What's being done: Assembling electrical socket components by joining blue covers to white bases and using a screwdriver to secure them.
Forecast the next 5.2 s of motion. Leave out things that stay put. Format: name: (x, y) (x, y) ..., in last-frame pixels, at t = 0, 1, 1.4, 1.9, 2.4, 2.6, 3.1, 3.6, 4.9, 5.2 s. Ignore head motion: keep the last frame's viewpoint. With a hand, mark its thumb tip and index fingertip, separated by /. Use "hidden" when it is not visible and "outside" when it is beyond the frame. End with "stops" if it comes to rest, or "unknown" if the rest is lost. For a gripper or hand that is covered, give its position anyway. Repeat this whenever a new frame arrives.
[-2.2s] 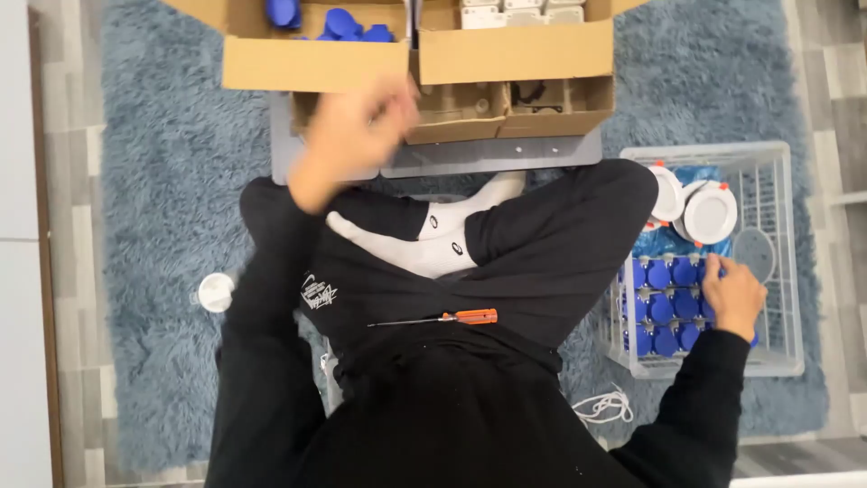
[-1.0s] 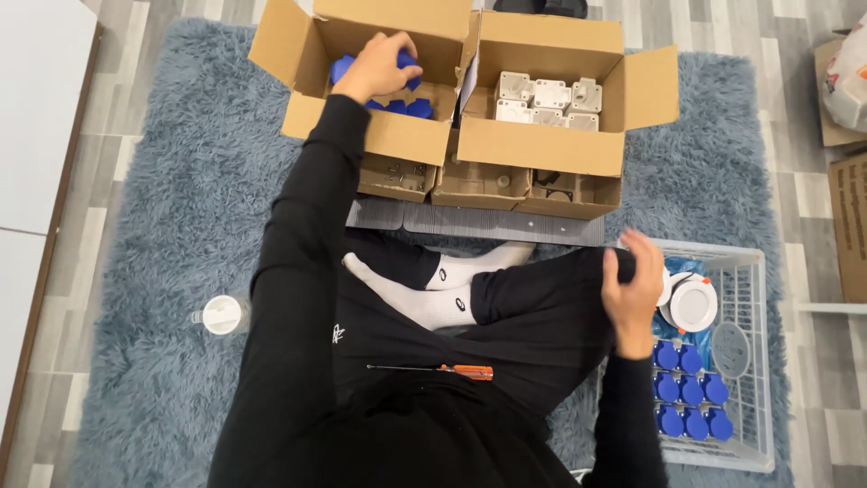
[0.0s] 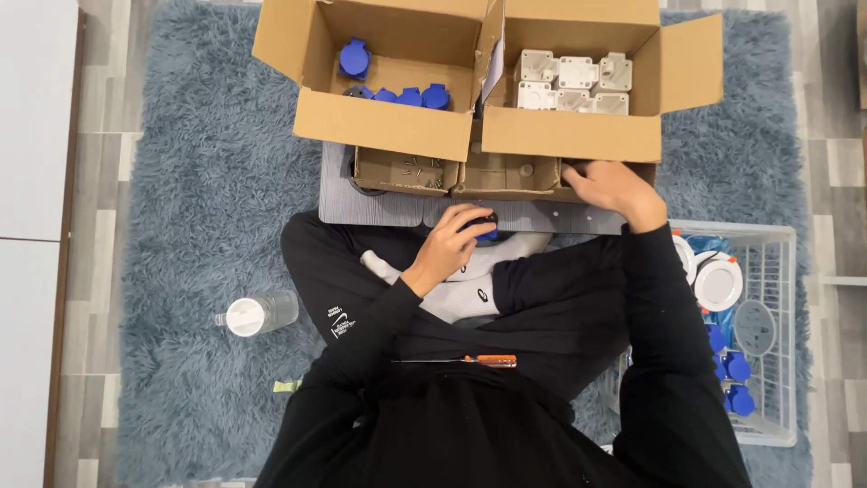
blue socket cover: (485, 228) (481, 217) (480, 219) (479, 223) (477, 227) (477, 226) (477, 230) (476, 227) (433, 237) (440, 233)
black square gasket: hidden (497, 222) (485, 234) (479, 230) (477, 228) (477, 226) (477, 230) (476, 229) (436, 237) (443, 233)
white socket base: (538, 65) hidden hidden hidden hidden hidden hidden hidden (533, 19) (585, 124)
left hand: (469, 231)/(497, 225) (488, 237)/(478, 205) (476, 237)/(478, 233) (466, 234)/(469, 232) (465, 234)/(469, 232) (465, 233)/(468, 233) (463, 242)/(464, 238) (480, 252)/(465, 220) (445, 264)/(430, 216) (436, 237)/(437, 208)
right hand: (559, 170)/(581, 184) (506, 234)/(523, 202) (501, 237)/(502, 228) (492, 236)/(491, 232) (492, 230)/(488, 229) (489, 232)/(487, 230) (493, 242)/(490, 242) (497, 243)/(489, 238) (538, 20)/(555, 32) (627, 123)/(602, 97)

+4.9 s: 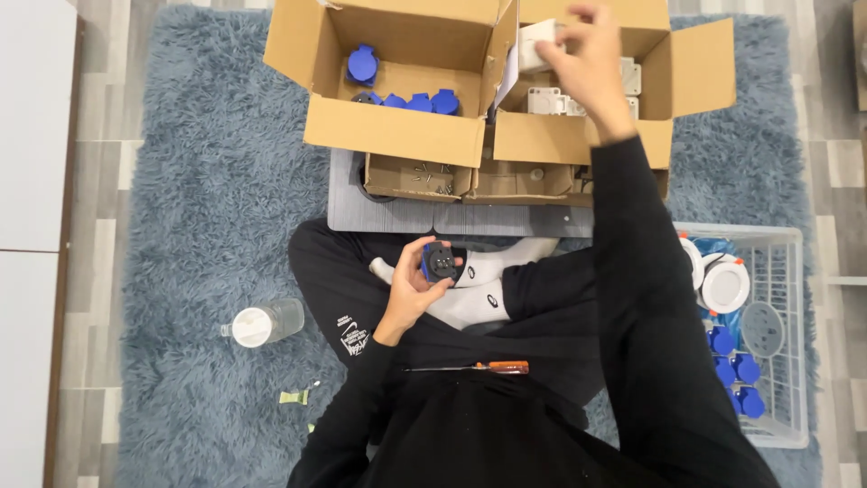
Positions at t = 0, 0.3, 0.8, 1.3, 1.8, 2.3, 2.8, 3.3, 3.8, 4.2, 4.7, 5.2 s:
blue socket cover: (438, 260) (446, 256) (456, 264) (485, 286) (471, 285) (447, 279) (447, 283) (452, 283) (453, 284) (447, 278) (444, 278) (453, 282)
black square gasket: (440, 260) (448, 256) (464, 265) hidden hidden hidden hidden hidden hidden hidden hidden hidden
white socket base: (538, 46) (595, 156) (501, 284) (500, 284) (476, 269) (458, 269) (458, 276) (463, 276) stops
small white threaded plug: hidden hidden hidden hidden hidden hidden hidden hidden hidden (508, 233) (478, 278) (481, 284)
left hand: (450, 287)/(434, 240) (441, 261)/(441, 231) (468, 284)/(451, 233) (498, 303)/(499, 269) (483, 287)/(479, 244) (463, 275)/(459, 248) (462, 275)/(461, 257) (468, 274)/(466, 258) (466, 271)/(467, 258) (458, 265)/(460, 252) (455, 265)/(456, 252) (471, 275)/(465, 258)
right hand: (541, 46)/(558, 57) (634, 152)/(608, 125) (490, 313)/(514, 255) (488, 303)/(493, 260) (479, 292)/(479, 261) (510, 205)/(512, 188) (479, 191)/(482, 195) (480, 174)/(484, 164) (499, 179)/(496, 169) (510, 240)/(498, 227) (481, 286)/(479, 274) (482, 288)/(484, 284)

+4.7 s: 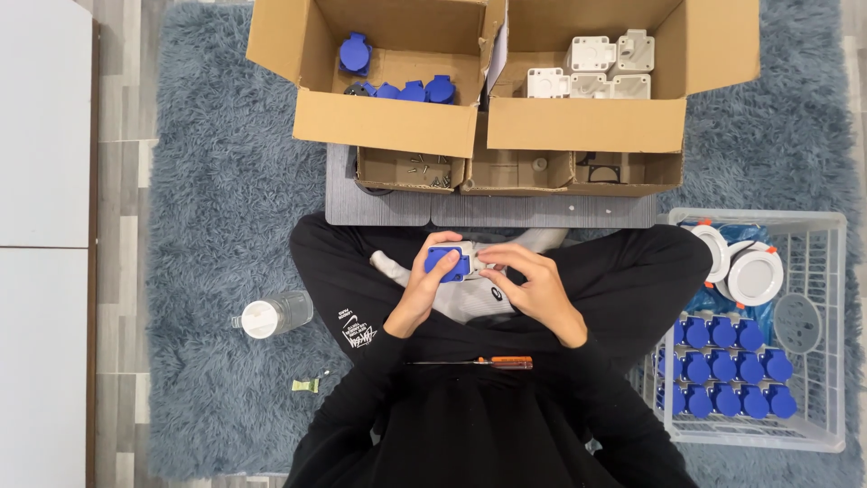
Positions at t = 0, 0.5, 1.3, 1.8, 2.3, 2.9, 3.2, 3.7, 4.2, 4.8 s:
blue socket cover: (446, 263) (455, 267) (501, 306) (483, 228) (494, 218) (496, 207) stops
white socket base: (462, 259) (467, 259) (501, 282) (484, 237) (490, 225) (494, 214) stops
orange-handled screwdriver: (488, 361) (488, 361) (488, 361) (494, 360) (510, 336) (498, 176) (477, 154) (483, 154) (553, 175) (566, 190)
small metal screw: hidden hidden hidden hidden hidden hidden hidden hidden (424, 164) (435, 195)
left hand: (456, 250)/(460, 237) (472, 260)/(468, 242) (522, 312)/(518, 269) (507, 259)/(490, 205) (514, 241)/(491, 194) (516, 229)/(489, 188) (515, 233)/(483, 189) (488, 229)/(463, 196) (420, 187)/(403, 154) (432, 199)/(441, 185)
right hand: (481, 271)/(479, 259) (485, 273)/(486, 269) (520, 247)/(500, 280) (508, 359)/(504, 360) (530, 344)/(520, 331) (509, 190)/(532, 172) (474, 160)/(487, 147) (476, 161)/(491, 147) (594, 175)/(608, 166) (613, 181)/(625, 171)

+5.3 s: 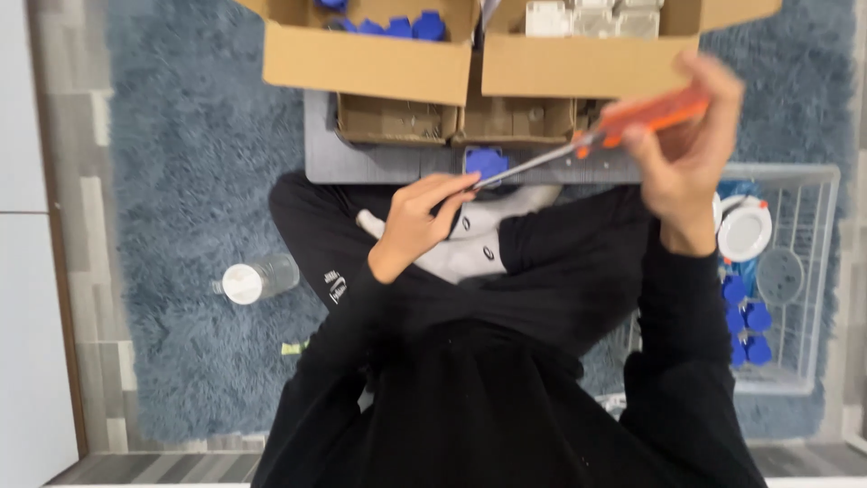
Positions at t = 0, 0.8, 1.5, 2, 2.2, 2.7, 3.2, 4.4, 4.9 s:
orange-handled screwdriver: (603, 133) (549, 107) (534, 101) (541, 102) (538, 104) (534, 110) (537, 126) stops
small metal screw: (473, 187) (499, 155) (504, 163) (505, 163) (503, 168) hidden hidden hidden hidden
left hand: (468, 197)/(476, 174) (500, 186)/(492, 162) stops
right hand: (622, 129)/(687, 61) (570, 111)/(583, 51) (538, 107)/(523, 33) (511, 96)/(533, 33) (530, 116)/(522, 43) (513, 110)/(516, 44) (554, 133)/(522, 70) (502, 116)/(515, 53) (509, 123)/(506, 71)

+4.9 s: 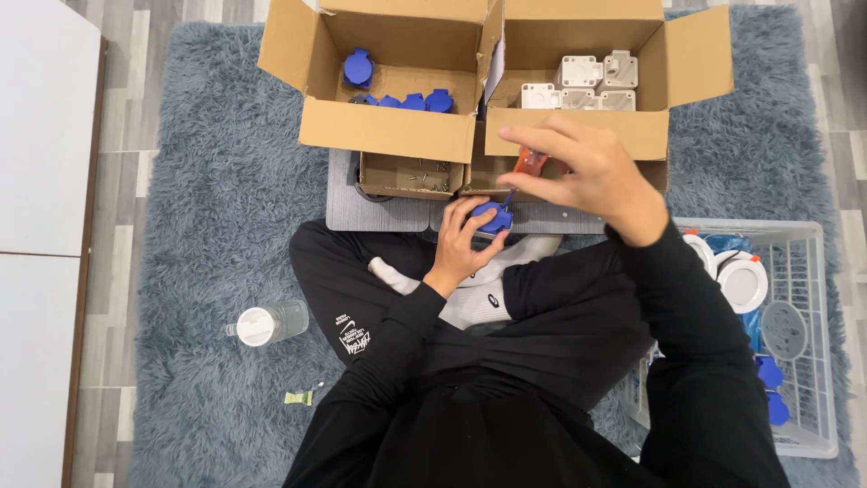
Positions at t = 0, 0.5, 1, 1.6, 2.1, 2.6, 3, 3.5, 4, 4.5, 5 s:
orange-handled screwdriver: (524, 171) (523, 178) (524, 177) (527, 174) (523, 174) (522, 173) (522, 172) (494, 161) (487, 161) (576, 234) (574, 262)
small metal screw: hidden hidden hidden hidden hidden hidden hidden hidden hidden (456, 217) (462, 246)
left hand: (506, 230)/(496, 209) (506, 230)/(496, 209) (507, 230)/(495, 209) (507, 233)/(497, 209) (506, 233)/(497, 210) (508, 233)/(498, 210) (509, 232)/(499, 209) (509, 231)/(498, 207) (511, 240)/(489, 207) (456, 231)/(454, 202) (457, 245)/(458, 236)
right hand: (506, 173)/(501, 131) (539, 187)/(503, 143) (507, 184)/(497, 132) (505, 171)/(509, 126) (514, 182)/(506, 140) (524, 184)/(503, 142) (504, 171)/(515, 124) (507, 165)/(525, 138) (489, 169)/(509, 150) (611, 240)/(640, 228) (612, 265)/(640, 253)

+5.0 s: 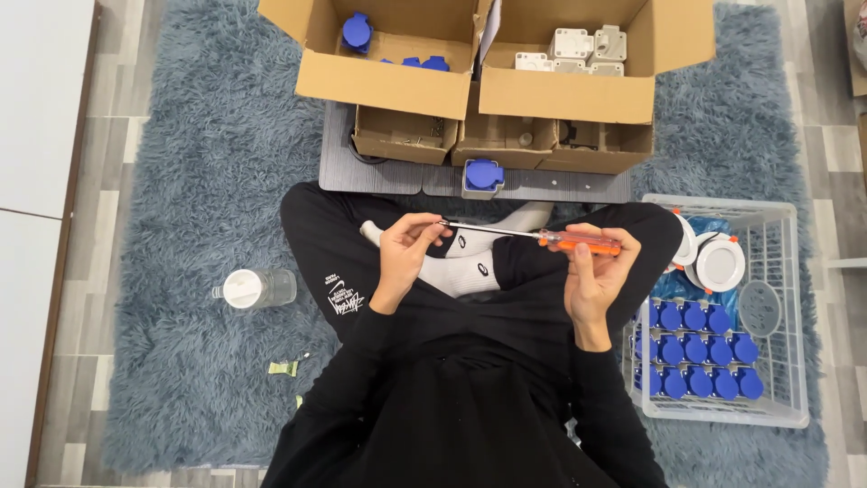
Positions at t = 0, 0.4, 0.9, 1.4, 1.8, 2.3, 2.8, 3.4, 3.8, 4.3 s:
orange-handled screwdriver: (549, 240) (554, 249) (586, 197) (546, 166) (525, 160) stops
small metal screw: (443, 224) (448, 248) (468, 224) (493, 194) stops
left hand: (439, 225)/(440, 217) (451, 253)/(448, 244) (488, 245)/(478, 198) (497, 211)/(488, 189) (493, 207)/(487, 186) stops
right hand: (584, 242)/(610, 230) (586, 254)/(617, 238) (612, 191)/(670, 154) (562, 158)/(593, 126) (522, 163)/(550, 118) (533, 165)/(524, 112) (498, 149)/(525, 108) (506, 160)/(510, 114) (537, 174)/(508, 106) (494, 147)/(518, 111)

